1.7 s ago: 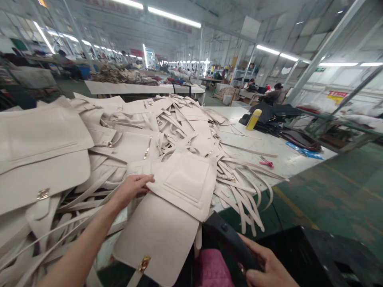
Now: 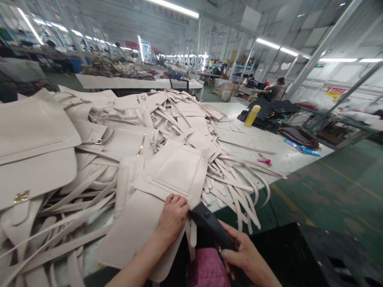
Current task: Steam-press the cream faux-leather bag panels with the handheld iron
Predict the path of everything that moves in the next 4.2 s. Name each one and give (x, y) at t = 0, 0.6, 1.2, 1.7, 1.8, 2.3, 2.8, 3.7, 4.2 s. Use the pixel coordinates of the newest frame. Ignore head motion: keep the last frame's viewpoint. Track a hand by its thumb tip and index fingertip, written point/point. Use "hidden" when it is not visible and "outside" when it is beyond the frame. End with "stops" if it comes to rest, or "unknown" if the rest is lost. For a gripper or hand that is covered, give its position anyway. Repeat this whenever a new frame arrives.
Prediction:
black handheld iron with hose: (212, 228) (207, 222) (206, 205) (216, 211) (219, 213) (237, 221) (225, 209) (237, 200) (206, 176)
cream bag panel with straps: (157, 203) (156, 204) (154, 205) (156, 205) (155, 204) (132, 225) (143, 222) (149, 219) (146, 220)
left hand: (189, 210)/(190, 214) (184, 213)/(186, 220) (181, 217)/(184, 222) (192, 222)/(193, 201) (191, 223)/(195, 204) (180, 238)/(185, 224) (201, 226)/(212, 203) (200, 226)/(212, 204) (209, 231)/(212, 204)
right hand: (225, 257)/(213, 221) (215, 245)/(204, 211) (209, 223)/(207, 196) (213, 229)/(218, 207) (219, 232)/(224, 209) (242, 248)/(239, 218) (227, 221)/(227, 201) (238, 208)/(232, 190) (205, 180)/(202, 173)

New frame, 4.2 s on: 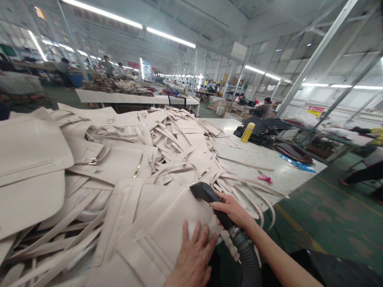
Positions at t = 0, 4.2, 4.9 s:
black handheld iron with hose: (212, 201) hidden (269, 265)
cream bag panel with straps: (144, 259) hidden outside
cream bag panel with straps: (127, 206) hidden (157, 226)

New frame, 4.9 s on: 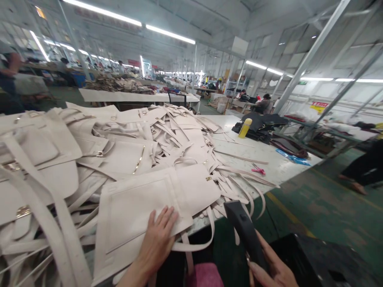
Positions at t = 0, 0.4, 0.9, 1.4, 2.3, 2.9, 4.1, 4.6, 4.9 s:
black handheld iron with hose: (246, 233) (201, 233) (201, 241) (188, 198) (192, 193) (200, 187) (149, 195) (155, 222) (137, 220)
cream bag panel with straps: (156, 207) (156, 210) (154, 207) (152, 220) (169, 226) (170, 225) (173, 232) (177, 230) (174, 232)
left hand: (166, 234)/(179, 215) (161, 236)/(172, 223) (163, 233)/(171, 224) (164, 242)/(173, 235) (169, 256)/(173, 255) (182, 255)/(184, 238) (188, 260)/(191, 248) (127, 215)/(132, 205) (124, 219)/(131, 204)
right hand: (248, 258)/(245, 228) (206, 252)/(202, 224) (209, 269)/(200, 233) (187, 204)/(182, 191) (194, 196)/(188, 196) (202, 189)/(197, 188) (149, 205)/(146, 187) (161, 239)/(156, 212) (143, 235)/(139, 209)

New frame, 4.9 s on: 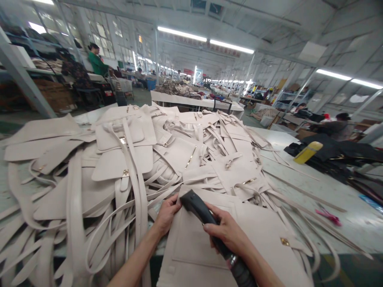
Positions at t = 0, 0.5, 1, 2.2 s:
black handheld iron with hose: (200, 210) (195, 193) (204, 211) (184, 285)
cream bag panel with straps: (227, 239) (226, 240) (225, 240) (239, 245)
left hand: (186, 204)/(188, 192) (183, 204)/(181, 187) (182, 199)/(180, 192) (182, 229)/(185, 217)
right hand: (207, 228)/(201, 201) (196, 206)/(194, 184) (209, 225)/(206, 199) outside/(183, 280)

